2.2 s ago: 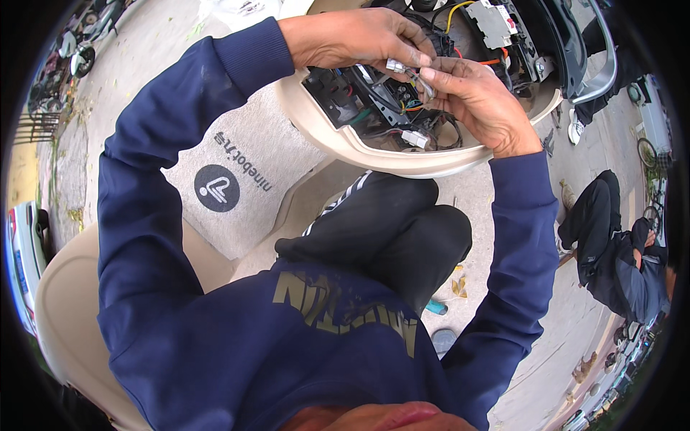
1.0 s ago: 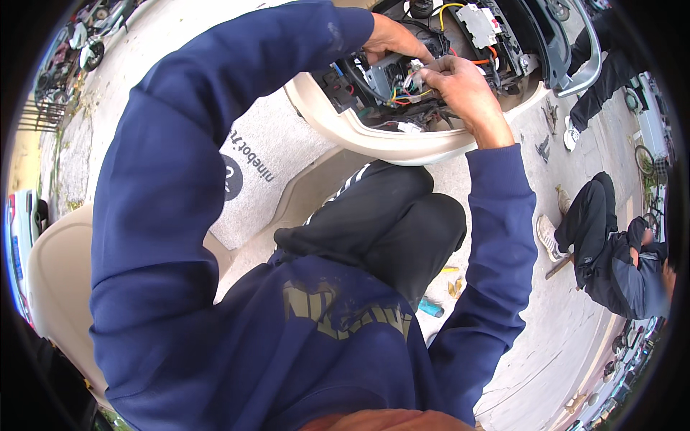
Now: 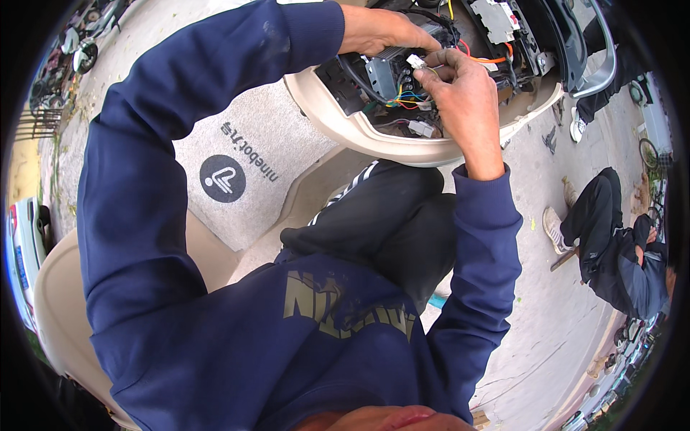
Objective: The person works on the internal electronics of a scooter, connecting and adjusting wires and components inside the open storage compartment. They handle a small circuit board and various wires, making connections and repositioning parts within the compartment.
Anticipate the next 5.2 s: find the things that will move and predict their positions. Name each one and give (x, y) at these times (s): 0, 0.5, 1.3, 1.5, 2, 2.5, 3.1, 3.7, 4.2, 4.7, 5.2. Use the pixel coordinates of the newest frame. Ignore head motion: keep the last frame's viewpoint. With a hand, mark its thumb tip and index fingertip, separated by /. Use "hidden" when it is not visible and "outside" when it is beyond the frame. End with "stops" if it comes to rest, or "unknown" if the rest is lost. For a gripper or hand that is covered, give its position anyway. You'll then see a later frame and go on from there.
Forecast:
black and silver motor controller box: (395, 75) (400, 72) (394, 70) (399, 72) (396, 70) (407, 61) (397, 53) hidden hidden (370, 51) (384, 47)
left hand: (442, 54)/(427, 56) (446, 55)/(432, 53) (424, 51)/(430, 61) (437, 51)/(427, 58) (418, 57)/(438, 65) (438, 51)/(414, 47) (408, 31)/(398, 39) outside/(349, 8) (352, 1)/(340, 1) (370, 34)/(375, 34) (386, 31)/(381, 34)
right hand: (420, 70)/(427, 65) (421, 72)/(428, 64) (414, 62)/(422, 54) (423, 66)/(432, 59) (415, 61)/(422, 53) (537, 150)/(518, 145) (476, 135)/(457, 109) (468, 117)/(455, 121) (471, 116)/(456, 121) (472, 128)/(449, 117) (459, 118)/(449, 116)

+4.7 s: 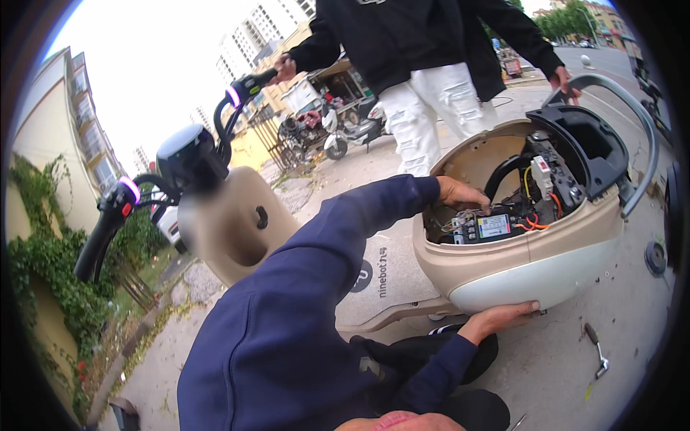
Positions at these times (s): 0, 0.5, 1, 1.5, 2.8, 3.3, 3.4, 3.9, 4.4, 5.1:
black and silver motor controller box: (485, 227) (498, 228) (494, 230) (500, 227) (504, 230) (504, 229) (502, 230) (491, 230) hidden hidden
left hand: (486, 212)/(493, 215) (501, 214)/(500, 219) (502, 215)/(501, 222) (509, 216)/(509, 223) (509, 218)/(508, 226) (510, 217)/(508, 225) (509, 218)/(508, 226) (495, 222)/(503, 225) (472, 165)/(477, 169) (487, 187)/(489, 192)
right hand: (542, 305)/(535, 303) (540, 300)/(535, 301) (502, 277)/(551, 279) (474, 229)/(488, 228) (480, 233)/(489, 231) (482, 234)/(490, 230) (480, 234)/(489, 230) (471, 236)/(481, 229) (466, 216)/(465, 216) (463, 220)/(468, 221)

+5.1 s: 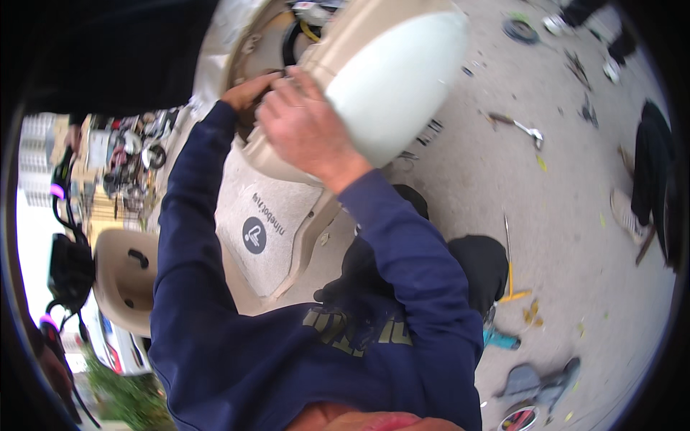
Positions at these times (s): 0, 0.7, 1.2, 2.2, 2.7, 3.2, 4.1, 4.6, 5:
black and silver motor controller box: hidden hidden (296, 87) (291, 87) (288, 82) (290, 84) (282, 88) (294, 88) (295, 88)
left hand: (280, 73)/(286, 75) (274, 60)/(281, 62) (293, 70)/(299, 73) (282, 70)/(293, 76) (279, 63)/(291, 67) (275, 72)/(290, 68) (246, 109)/(247, 102) (237, 105)/(245, 102) (236, 101)/(244, 98)
right hand: (269, 118)/(274, 114) (267, 106)/(270, 104) (280, 114)/(283, 105) (275, 75)/(286, 57) (319, 74)/(255, 37) (311, 78)/(280, 48) (304, 81)/(293, 57) stops

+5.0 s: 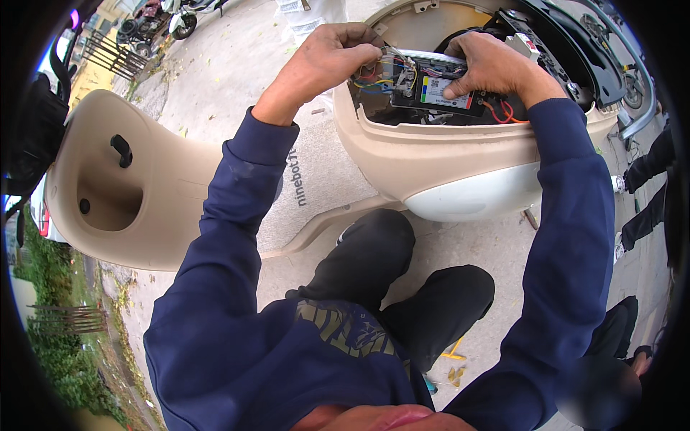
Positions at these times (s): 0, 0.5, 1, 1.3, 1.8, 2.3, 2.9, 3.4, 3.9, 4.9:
black and silver motor controller box: (433, 87) (433, 87) (432, 85) (434, 86) (432, 86) (433, 83) (432, 82) (451, 83) (440, 80) (443, 77)
left hand: (375, 51)/(379, 53) (377, 44)/(380, 48) (387, 51)/(385, 45) (363, 67)/(359, 57) (381, 82)/(386, 62) (384, 78)/(387, 62) (385, 82)/(393, 70) (408, 99)/(408, 85) (407, 92)/(403, 73) (405, 89)/(397, 75)

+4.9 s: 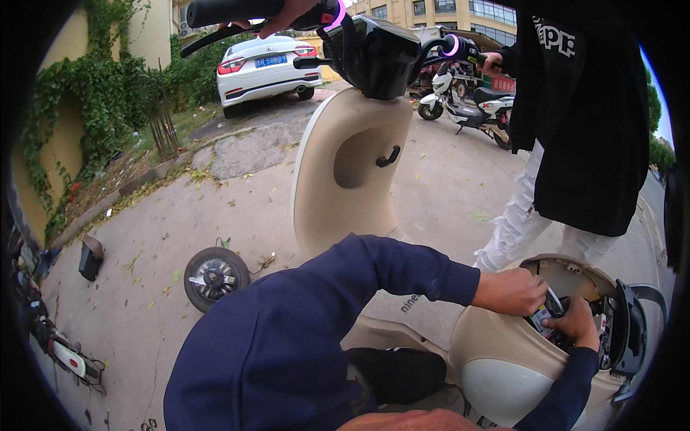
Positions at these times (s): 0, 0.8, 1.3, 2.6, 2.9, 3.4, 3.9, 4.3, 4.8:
black and silver motor controller box: (544, 315) (541, 315) (540, 314) (530, 312) (533, 313) (533, 313) (534, 313) (532, 321) (533, 324)
left hand: (526, 302)/(530, 293) (526, 299)/(532, 290) (524, 294)/(531, 285) (529, 290)/(527, 284) (534, 285)/(524, 280) (527, 293)/(523, 284) (514, 286)/(517, 278) (523, 298)/(530, 296) (538, 282)/(539, 278)
right hand: (545, 325)/(564, 308) (545, 327)/(561, 308) (544, 325)/(557, 307) (537, 325)/(553, 310) (540, 327)/(556, 310) (542, 327)/(557, 309) (541, 327)/(558, 310) (538, 333)/(552, 315) (538, 328)/(550, 316)

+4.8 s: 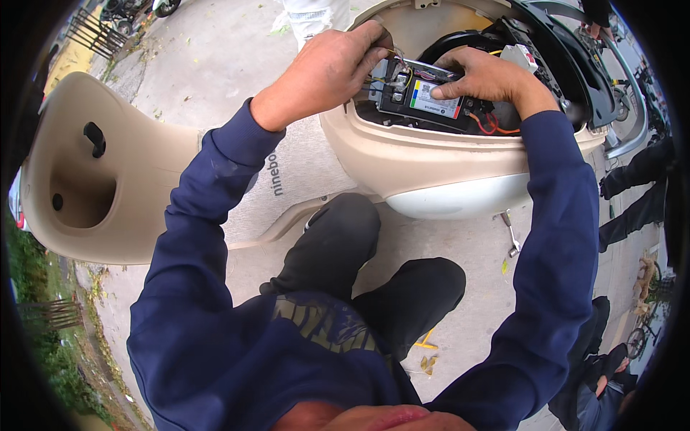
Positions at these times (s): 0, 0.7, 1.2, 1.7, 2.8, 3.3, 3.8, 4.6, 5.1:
black and silver motor controller box: (424, 95) (422, 65) (443, 34) (409, 32) (373, 95) (364, 92) (362, 93) (356, 101) (356, 101)
white connector with thin colored wires: (390, 54) hidden hidden hidden (314, 53) (314, 53) (314, 53) (305, 52) (317, 59)
left hand: (385, 54)/(382, 47) (384, 7)/(386, 3) outside outside (307, 142)/(292, 94) (338, 97)/(308, 82) (316, 107)/(312, 85) (306, 102)/(293, 61) (310, 98)/(315, 79)
right hand: (435, 98)/(439, 71) (445, 59)/(446, 42) (473, 17)/(460, 7) (441, 7)/(425, 3) (366, 61)/(373, 58) (364, 59)/(371, 56) (372, 60)/(373, 58) (304, 47)/(317, 40) (319, 53)/(326, 49)

